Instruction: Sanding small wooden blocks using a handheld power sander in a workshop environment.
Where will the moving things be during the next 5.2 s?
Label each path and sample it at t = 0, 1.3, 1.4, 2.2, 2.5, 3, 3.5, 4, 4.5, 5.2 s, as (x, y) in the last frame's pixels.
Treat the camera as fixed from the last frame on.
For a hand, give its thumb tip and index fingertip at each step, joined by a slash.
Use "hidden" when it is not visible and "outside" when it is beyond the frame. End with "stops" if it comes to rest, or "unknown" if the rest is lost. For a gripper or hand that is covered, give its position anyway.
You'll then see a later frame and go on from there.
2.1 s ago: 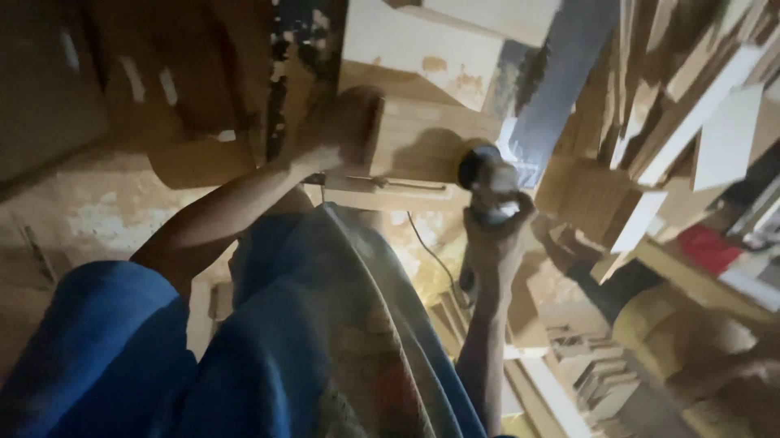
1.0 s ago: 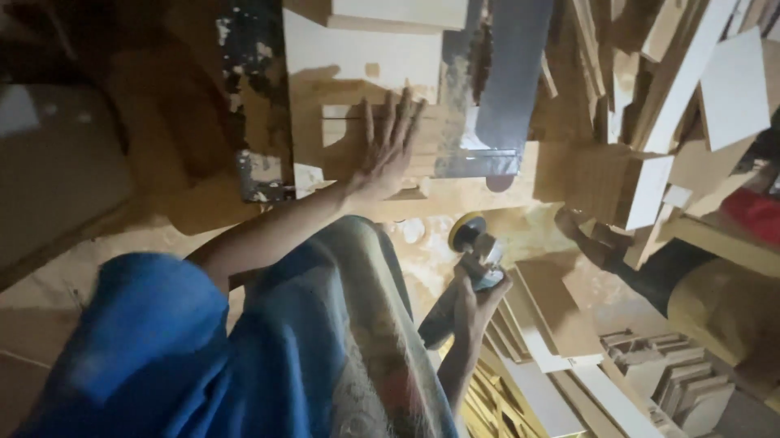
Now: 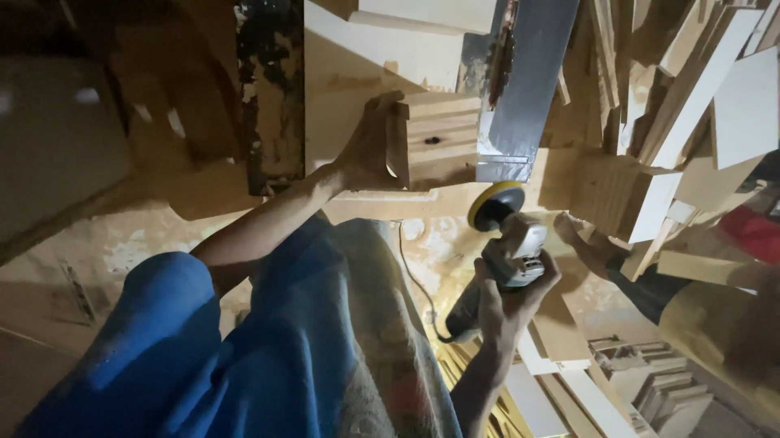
handheld power sander with yellow disc: (512, 243) (460, 168) (485, 166) (483, 148) (476, 188) (443, 235) (517, 277) (479, 248) (388, 178) (409, 142)
stack of small wooden blocks: (438, 140) (427, 155) (431, 153) (431, 152) (441, 157) (434, 145) (421, 143) (421, 139) (441, 145) (414, 132)
left hand: (410, 186)/(405, 108) (421, 168)/(401, 143) (418, 173)/(406, 117) (417, 179)/(406, 116) (414, 182)/(409, 121) (414, 176)/(411, 121) (432, 153)/(472, 89) (378, 175)/(387, 95) (384, 152)/(375, 115) (377, 135)/(379, 117)
right hand: (480, 263)/(544, 249) (459, 201)/(491, 152) (475, 200)/(507, 157) (476, 185)/(518, 135) (463, 216)/(500, 180) (432, 258)/(477, 231) (491, 293)/(530, 288) (448, 264)/(503, 257) (372, 206)/(413, 171) (394, 173)/(436, 135)

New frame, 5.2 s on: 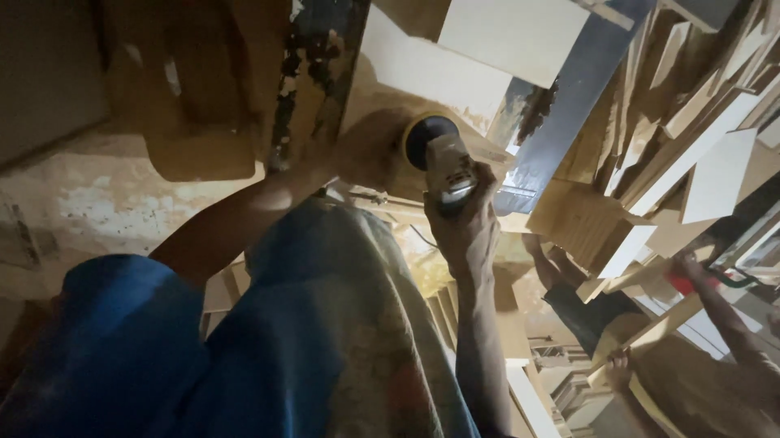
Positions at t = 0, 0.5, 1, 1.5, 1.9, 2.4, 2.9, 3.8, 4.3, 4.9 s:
handheld power sander with yellow disc: (447, 168) (499, 197) (479, 183) (423, 199) (422, 209) (441, 224) (460, 215) (511, 261) (455, 325) (499, 300)
stack of small wooden blocks: (453, 158) (445, 164) (429, 164) (453, 162) (451, 161) (445, 158) (430, 155) (442, 164) (449, 168) (463, 187)
left hand: (417, 154)/(419, 133) (410, 170)/(430, 117) (388, 177)/(407, 118) (401, 181)/(407, 139) (394, 163)/(391, 138) (392, 176)/(388, 148) (386, 135)/(384, 134) (380, 191)/(401, 116) (453, 206)/(488, 147) (431, 217)/(452, 143)
right hand: (426, 195)/(475, 168) (471, 211)/(524, 200) (458, 197)/(501, 183) (410, 225)/(452, 199) (413, 231)/(456, 207) (425, 241)/(467, 227) (444, 235)/(490, 224) (485, 262)/(521, 266) (438, 318)/(462, 326) (466, 307)/(522, 308)

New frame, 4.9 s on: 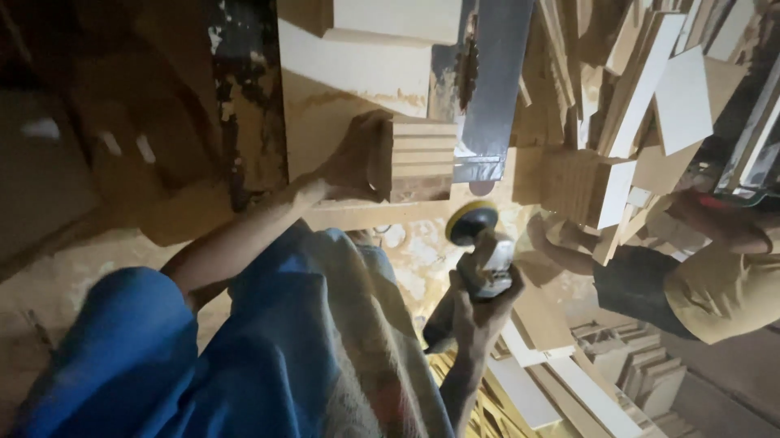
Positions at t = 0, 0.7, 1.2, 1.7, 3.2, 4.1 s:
handheld power sander with yellow disc: (485, 258) (445, 236) (432, 230) (439, 183) (492, 275) (380, 195)
stack of small wooden blocks: (417, 159) (424, 159) (424, 155) (415, 160) (408, 155) (399, 148)
left hand: (397, 197)/(394, 122) (392, 197)/(396, 119) (397, 198)/(397, 120) (394, 198)/(404, 126) (423, 213)/(444, 107) (323, 185)/(315, 134)
right hand: (454, 274)/(510, 259) (416, 258)/(468, 231) (427, 261)/(476, 230) (423, 215)/(466, 163) (468, 290)/(509, 282) (367, 218)/(403, 185)

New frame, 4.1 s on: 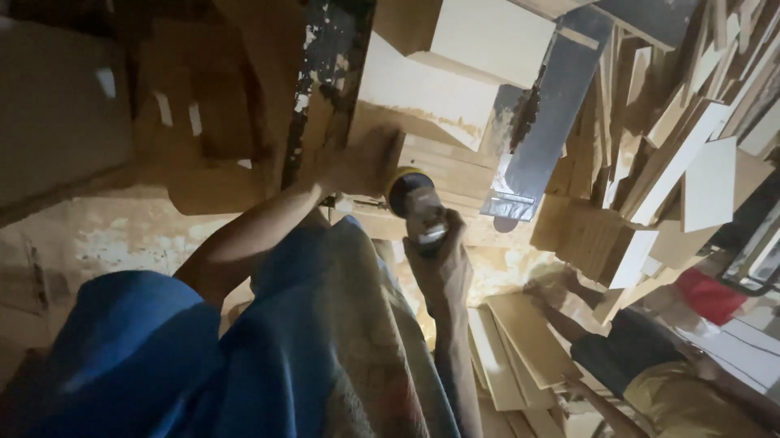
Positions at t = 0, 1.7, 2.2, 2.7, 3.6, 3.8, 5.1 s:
handheld power sander with yellow disc: (423, 214) hidden hidden (417, 389) (412, 368) stops
stack of small wooden blocks: (445, 174) (536, 59) (515, 30) (539, 45) stops
stack of small wooden blocks: (622, 254) (622, 254) (622, 254) (622, 254) (598, 257) (593, 245) (586, 228)
left hand: (361, 192)/(366, 144) (554, 34)/(481, 52) (520, 0)/outside (516, 217)/(515, 185) (578, 261)/(613, 240) (569, 243)/(611, 235) (566, 247)/(566, 207)

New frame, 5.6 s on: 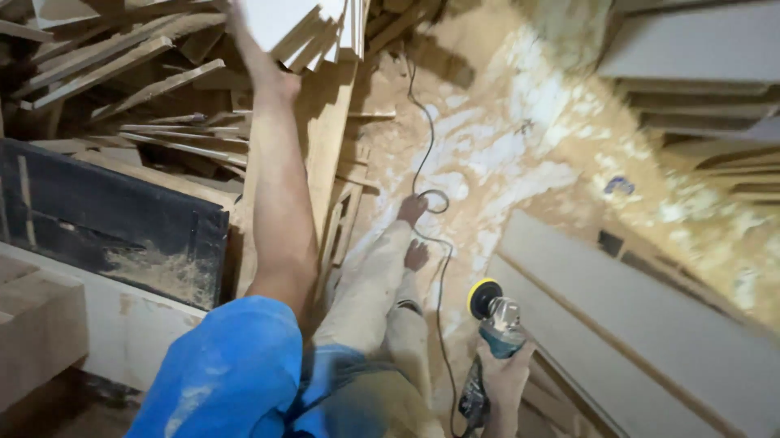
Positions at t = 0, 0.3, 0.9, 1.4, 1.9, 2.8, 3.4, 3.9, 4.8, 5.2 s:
handheld power sander with yellow disc: (500, 324) (501, 322) (501, 353) (484, 341) (355, 356) (174, 412) (95, 410) (108, 381) (167, 415) (164, 408)
stack of small wooden blocks: (290, 24) (293, 16) (270, 110) (161, 383) (135, 356) (86, 429) (111, 408) (130, 382) (61, 436) (91, 405)
left hand: (232, 12)/(240, 9) (291, 18)/(297, 19) (274, 125)/(289, 97) (208, 371)/(117, 379) (196, 351)/(101, 340) (108, 430)/(102, 408) (128, 407)/(116, 389) (142, 378)/(149, 375) (91, 431)/(86, 426) (114, 403)/(125, 401)
right hand: (480, 339)/(516, 333) (482, 342)/(517, 329) (482, 375)/(520, 356) (477, 370)/(510, 337) (359, 384)/(372, 348) outside/(173, 400) (125, 423)/(77, 413) (135, 401)/(93, 374) (181, 434)/(152, 398) (178, 426)/(157, 398)

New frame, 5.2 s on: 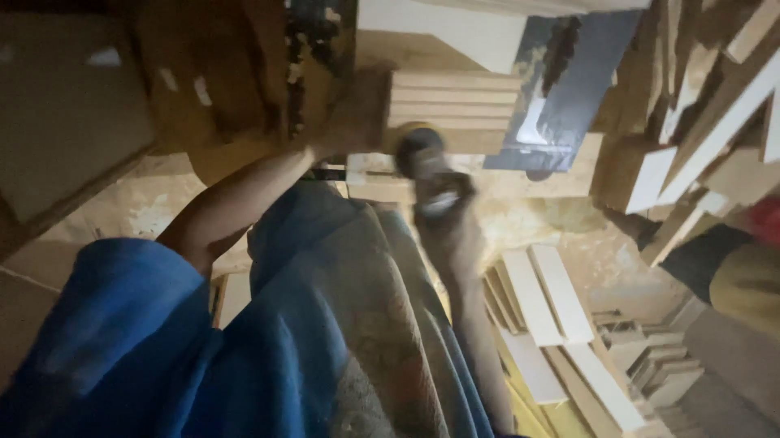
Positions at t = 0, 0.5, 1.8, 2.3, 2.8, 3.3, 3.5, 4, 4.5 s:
handheld power sander with yellow disc: (431, 178) (434, 185) (527, 126) (501, 187) (501, 263) (484, 268) (508, 259) (508, 221) (509, 204)
stack of small wooden blocks: (451, 109) (449, 111) (442, 112) (447, 111) (439, 107) (465, 132) (467, 138) (474, 140) (478, 141)
left hand: (433, 120)/(411, 112) (413, 110)/(407, 111) (414, 116)/(411, 91) (388, 134)/(384, 72) (446, 134)/(491, 62) (442, 168)/(477, 77) (443, 174)/(471, 83) (448, 166)/(456, 111) (460, 179)/(459, 119)
right hand: (423, 203)/(458, 180) (431, 201)/(461, 186) (490, 154)/(547, 129) (475, 206)/(522, 192) (481, 271)/(516, 272) (458, 271)/(497, 275) (473, 272)/(523, 267) (477, 253)/(543, 218) (484, 228)/(545, 190)

